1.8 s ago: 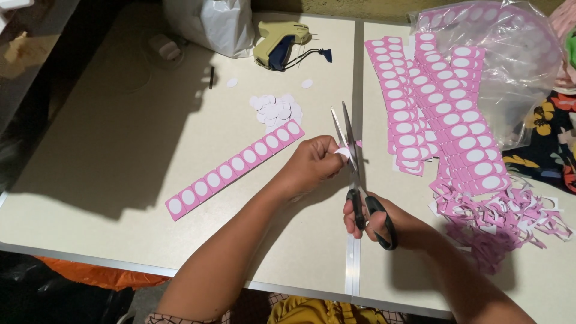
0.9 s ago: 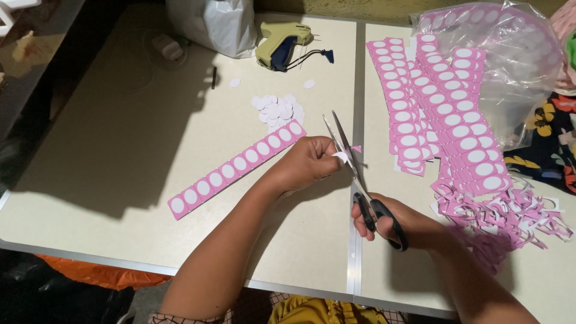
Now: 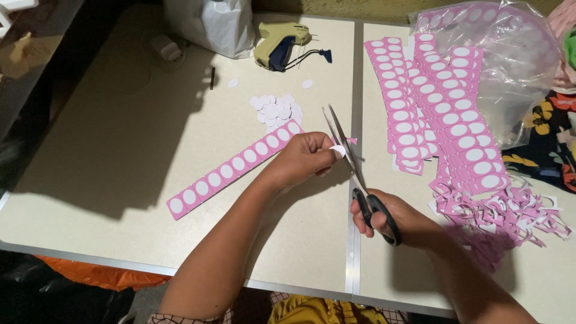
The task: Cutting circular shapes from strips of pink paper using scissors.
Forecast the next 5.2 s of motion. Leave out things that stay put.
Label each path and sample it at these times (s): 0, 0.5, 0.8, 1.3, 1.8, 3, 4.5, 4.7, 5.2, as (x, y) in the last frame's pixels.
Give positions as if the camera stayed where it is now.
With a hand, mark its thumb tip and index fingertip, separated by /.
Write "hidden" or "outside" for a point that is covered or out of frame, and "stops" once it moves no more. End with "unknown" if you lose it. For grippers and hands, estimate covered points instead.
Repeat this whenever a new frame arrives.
black-handled scissors: (358, 180) (359, 180) (359, 185) (361, 190) (360, 191) (375, 170) (436, 151) (515, 139) (420, 142)
thin pink paper offcut: (351, 141) (355, 141) (353, 147) (348, 150) (348, 151) hidden (361, 178) (432, 210) hidden
left hand: (339, 156)/(329, 161) (345, 157)/(335, 160) (340, 164)/(332, 167) (335, 169)/(328, 170) (335, 169)/(329, 170) (343, 161)/(344, 163) (370, 190)/(356, 174) (429, 223)/(422, 204) (315, 158)/(306, 147)
right hand: (379, 217)/(353, 213) (377, 219)/(353, 212) (366, 224)/(357, 217) (372, 232)/(363, 220) (370, 228)/(364, 221) (368, 195)/(370, 194) (415, 157)/(407, 181) (477, 142)/(466, 166) (404, 151)/(403, 163)

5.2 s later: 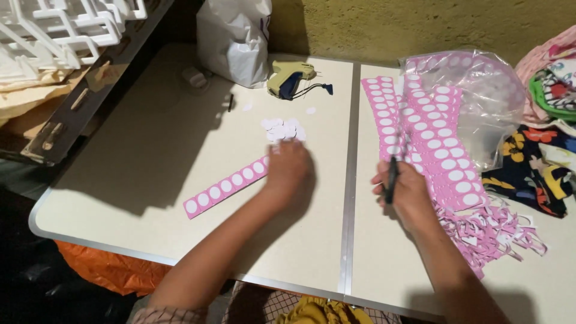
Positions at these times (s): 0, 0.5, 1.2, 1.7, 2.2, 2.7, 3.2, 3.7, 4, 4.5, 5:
black-handled scissors: (395, 153) (358, 170) (349, 188) (350, 189) (348, 187) (347, 188) (347, 187) (348, 187) (348, 187) (358, 178) (356, 176)
pink paper strip with white ovals: (242, 178) (249, 192) (273, 159) (279, 160) (284, 164) (283, 165) (283, 166) (282, 164) (281, 165) (253, 166) (218, 160)
left hand: (308, 165)/(301, 157) (281, 180)/(272, 170) (298, 133)/(296, 142) (305, 139)/(301, 149) (308, 144)/(307, 152) (308, 144)/(307, 152) (308, 144)/(306, 152) (307, 144)/(305, 152) (306, 143)/(305, 152) (283, 137)/(283, 144) (242, 123)/(235, 125)
right hand: (382, 160)/(382, 171) (347, 180)/(349, 197) (351, 202)/(341, 214) (358, 201)/(343, 217) (357, 199)/(340, 218) (362, 202)/(341, 218) (361, 202)/(341, 218) (356, 203)/(345, 219) (354, 203)/(347, 219) (359, 194)/(354, 206) (354, 191)/(349, 205)

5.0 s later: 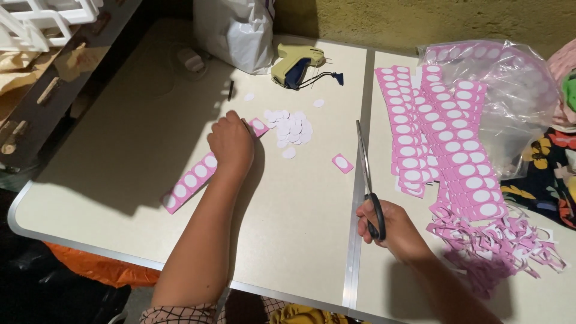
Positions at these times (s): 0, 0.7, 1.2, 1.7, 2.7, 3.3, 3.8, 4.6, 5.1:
black-handled scissors: (369, 184) (369, 188) (364, 190) (361, 191) (357, 189) stops
small pink paper square with white oval: (342, 163) (346, 176) (333, 150) (332, 143) (345, 151) (343, 150) (344, 149) (341, 147) (339, 146)
left hand: (243, 122)/(236, 123) (349, 179)/(343, 161) (328, 145)/(335, 150) (329, 143)/(331, 142) (344, 151)/(338, 155) (342, 151)/(337, 156) (342, 149)/(337, 154) (339, 146)/(334, 151) (337, 146)/(331, 150)
right hand: (366, 202)/(359, 215) (366, 203)/(359, 217) (359, 209)/(353, 218) (362, 214)/(349, 218) (372, 218)/(344, 213) (368, 215)/(344, 214) (368, 215)/(345, 215) (369, 214)/(347, 217) (370, 215)/(348, 219)

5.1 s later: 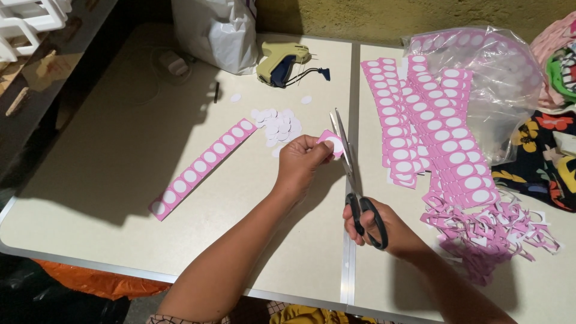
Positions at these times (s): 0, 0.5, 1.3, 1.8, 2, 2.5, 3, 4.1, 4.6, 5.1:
small pink paper square with white oval: (332, 144) (332, 145) (346, 159) (342, 159) (341, 159) (338, 159) (334, 160) (338, 154) (342, 159) (345, 161)
left hand: (330, 145)/(324, 149) (333, 144)/(329, 149) (347, 167)/(341, 169) (343, 166)/(337, 167) (343, 166)/(335, 168) (337, 167)/(332, 167) (334, 169)/(328, 168) (341, 155)/(337, 161) (344, 164)/(338, 168) (348, 165)/(341, 170)
right hand: (366, 212)/(345, 217) (362, 212)/(343, 216) (380, 225)/(343, 212) (382, 227)/(346, 216) (382, 225)/(345, 216) (379, 228)/(347, 221) (374, 226)/(349, 222) (359, 218)/(348, 215) (381, 217)/(342, 219) (381, 219)/(344, 218)

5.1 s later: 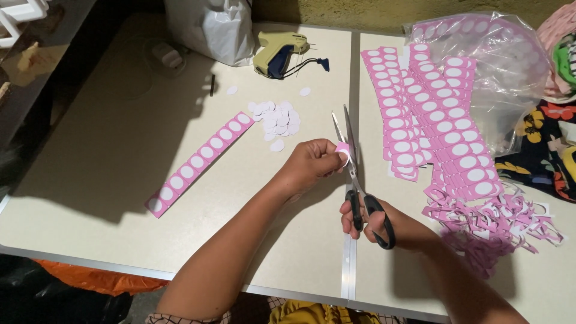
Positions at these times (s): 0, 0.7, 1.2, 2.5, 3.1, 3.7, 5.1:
left hand: (346, 158)/(340, 163) (342, 160)/(336, 164) (342, 160)/(334, 163) (343, 153)/(335, 158) (343, 160)/(334, 165) (336, 163)/(327, 166) (339, 157)/(332, 162)
right hand: (381, 213)/(343, 211) (376, 216)/(348, 213) (373, 212)/(348, 215) (368, 208)/(342, 210) (373, 220)/(345, 212) (370, 221)/(345, 218) (375, 211)/(341, 212)

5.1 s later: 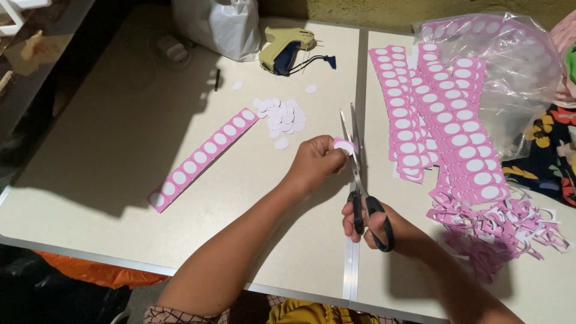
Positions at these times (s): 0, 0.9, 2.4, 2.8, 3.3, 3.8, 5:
left hand: (344, 154)/(337, 160) (337, 161)/(329, 163) (341, 156)/(335, 162) (339, 157)/(331, 161) (337, 158)/(325, 162) (341, 150)/(338, 156) (339, 158)/(333, 161)
right hand: (380, 210)/(345, 210) (380, 222)/(348, 217) (380, 202)/(345, 214) (375, 209)/(345, 215) stops

